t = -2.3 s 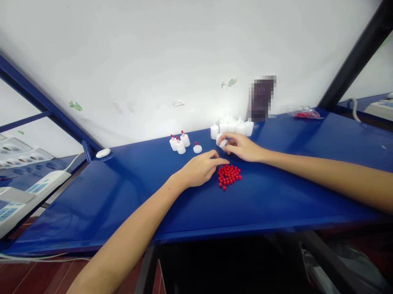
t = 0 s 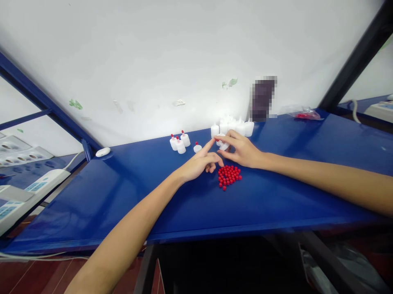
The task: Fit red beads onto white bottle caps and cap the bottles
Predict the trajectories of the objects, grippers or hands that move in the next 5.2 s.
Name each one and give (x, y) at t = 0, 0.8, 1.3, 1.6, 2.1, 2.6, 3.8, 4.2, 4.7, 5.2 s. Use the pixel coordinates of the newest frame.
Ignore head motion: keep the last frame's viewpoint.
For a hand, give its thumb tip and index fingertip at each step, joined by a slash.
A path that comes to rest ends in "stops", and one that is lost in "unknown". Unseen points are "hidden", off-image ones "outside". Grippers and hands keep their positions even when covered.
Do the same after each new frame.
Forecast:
white nozzle cap: (224, 146) (238, 142) (239, 141) (239, 143) (237, 144) (227, 147) (197, 145) (196, 145) stops
white nozzle cap: (220, 137) (220, 137) (220, 137) (220, 137) (220, 137) (220, 137) (220, 137) (222, 140) (226, 143) (225, 143)
red bead: (216, 140) (232, 138) (231, 138) (230, 140) (230, 142) (220, 144) (195, 140) (194, 139) stops
left hand: (220, 159)/(216, 139) (210, 154)/(198, 161) (210, 156)/(198, 161) (211, 157)/(198, 160) (210, 158)/(197, 162) (210, 155)/(204, 165) (194, 142)/(196, 139) (205, 148)/(201, 158) (217, 165)/(232, 164) (220, 165)/(229, 162)
right hand: (220, 151)/(213, 139) (229, 143)/(229, 144) (230, 143)/(226, 142) (227, 144)/(229, 147) (223, 145)/(230, 150) (219, 152)/(222, 145) (223, 148)/(216, 136) (226, 146)/(220, 142) (225, 146)/(222, 145) (226, 147)/(222, 146)

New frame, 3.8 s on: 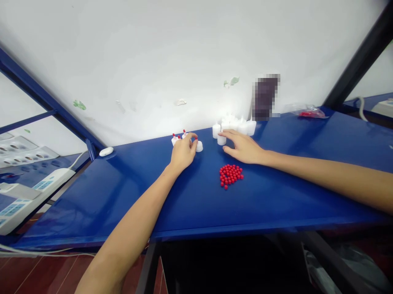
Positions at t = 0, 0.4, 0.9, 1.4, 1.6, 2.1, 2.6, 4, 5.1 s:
white nozzle cap: (222, 137) (224, 139) (227, 143) (227, 143) (227, 143) (231, 145) (231, 157) (227, 145) (241, 144)
red bead: hidden hidden hidden hidden hidden (218, 158) (222, 152) (221, 137) hidden
left hand: (196, 141)/(198, 139) (206, 148)/(203, 157) (219, 164)/(234, 163) (222, 164)/(231, 161) (218, 162)/(228, 161) (219, 159)/(219, 159) (221, 152)/(220, 151) (223, 160)/(225, 137) (217, 161)/(226, 162)
right hand: (225, 147)/(217, 135) (228, 146)/(222, 141) (227, 145)/(224, 144) (228, 146)/(224, 145) (228, 146)/(224, 145) (229, 150)/(228, 148) (232, 166)/(229, 162) (223, 150)/(215, 133) (231, 136)/(239, 144)

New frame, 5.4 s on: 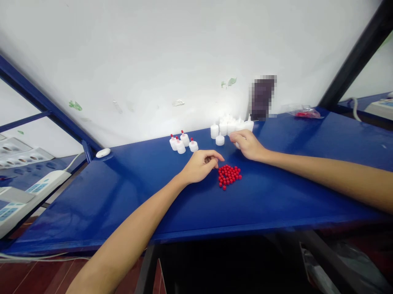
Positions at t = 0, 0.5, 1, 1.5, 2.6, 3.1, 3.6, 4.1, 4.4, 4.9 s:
white nozzle cap: (238, 145) (235, 144) (225, 152) (192, 137) (192, 141) stops
white nozzle cap: (220, 139) (220, 139) (220, 139) (220, 139) (220, 139) (220, 139) (225, 138) (227, 143) (228, 147) (223, 150)
red bead: hidden hidden (218, 151) (186, 136) (191, 135) stops
red bead: hidden hidden hidden hidden hidden hidden hidden (214, 160) (215, 155) (215, 151)
left hand: (215, 161)/(224, 163) (216, 161)/(224, 163) (222, 156)/(221, 151) (188, 137)/(192, 133) (213, 159)/(224, 156) (226, 173)/(240, 167) (221, 162)/(226, 160) (213, 160)/(216, 160) (215, 156)/(217, 154) (215, 151)/(215, 150)
right hand: (229, 135)/(238, 145) (229, 134)/(236, 144) (221, 158)/(225, 148) (222, 148)/(225, 145) (221, 145)/(215, 139) (223, 143)/(216, 132) (225, 142)/(219, 138) (225, 146)/(226, 150) (224, 151)/(224, 153) (219, 157)/(221, 149)

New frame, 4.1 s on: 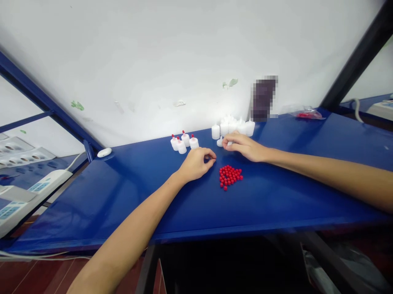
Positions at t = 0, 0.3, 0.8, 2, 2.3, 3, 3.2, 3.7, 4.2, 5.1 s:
white nozzle cap: (229, 144) (230, 147) (224, 150) (227, 149) (229, 149) (228, 148) (227, 148) (226, 148) (222, 148) (236, 139)
red bead: (215, 160) (217, 155) (216, 151) (219, 147) (222, 145) (221, 143) (221, 142) (221, 141) (215, 140) (230, 134)
left hand: (214, 161)/(217, 160) (216, 156)/(219, 155) (216, 152)/(216, 151) (219, 151)/(220, 148) (219, 157)/(225, 145) (223, 160)/(228, 142) (223, 159)/(228, 143) (221, 156)/(221, 141) (219, 154)/(218, 140) (214, 155)/(218, 156)
right hand: (226, 147)/(227, 150) (225, 151)/(226, 153) (221, 157)/(222, 150) (220, 141)/(225, 143) (222, 140)/(219, 144) (224, 139)/(223, 148) (225, 139)/(223, 148) (224, 140)/(221, 145) (219, 153)/(212, 138) (228, 131)/(228, 135)

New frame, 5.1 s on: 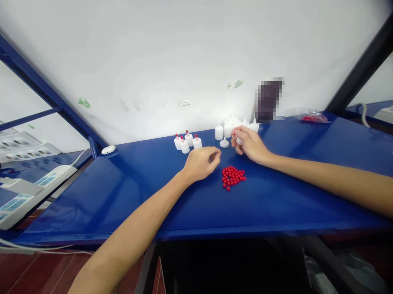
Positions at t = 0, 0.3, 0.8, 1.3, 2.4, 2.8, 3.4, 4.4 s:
white nozzle cap: (239, 140) (239, 139) (241, 146) (238, 144) (198, 154) (203, 154) (202, 153) (193, 151)
red bead: (234, 135) (233, 135) (234, 142) (227, 139) (198, 149) (199, 148) (200, 147) (191, 147)
left hand: (218, 155)/(221, 157) (219, 158)/(222, 159) (219, 159)/(221, 161) (220, 159)/(222, 160) (190, 151)/(188, 147) (205, 157)/(207, 153) (204, 161)/(205, 154) (220, 167)/(225, 170)
right hand: (232, 132)/(232, 136) (229, 142)/(227, 137) (233, 135)/(238, 149) (227, 141)/(232, 147) (227, 148)/(227, 151) (224, 142)/(220, 146) (222, 151)/(218, 150) (227, 150)/(224, 146)

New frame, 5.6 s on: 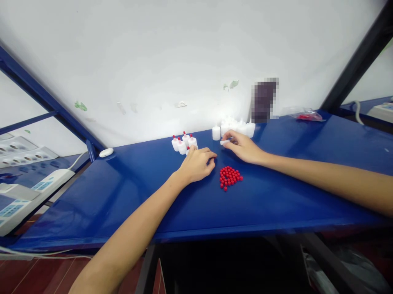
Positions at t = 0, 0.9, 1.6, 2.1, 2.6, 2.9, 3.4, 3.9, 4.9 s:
white nozzle cap: (225, 143) (222, 153) (226, 147) (234, 137) (236, 148) (237, 149) (234, 148) (221, 147) (190, 150)
red bead: hidden (213, 149) (221, 139) (230, 134) (230, 145) (230, 145) (221, 146) (213, 147) (186, 142)
left hand: (213, 160)/(218, 159) (213, 148)/(212, 149) (221, 160)/(223, 139) (218, 159)/(225, 161) (218, 161)/(226, 163) (218, 161)/(226, 163) (218, 160)/(225, 161) (211, 146)/(212, 150) (186, 143)/(188, 141)
right hand: (224, 144)/(224, 142) (221, 159)/(216, 154) (220, 151)/(215, 141) (225, 139)/(228, 140) (228, 139)/(235, 150) (226, 140)/(236, 151) (225, 139)/(232, 149) (219, 156)/(220, 146) (222, 151)/(226, 154)

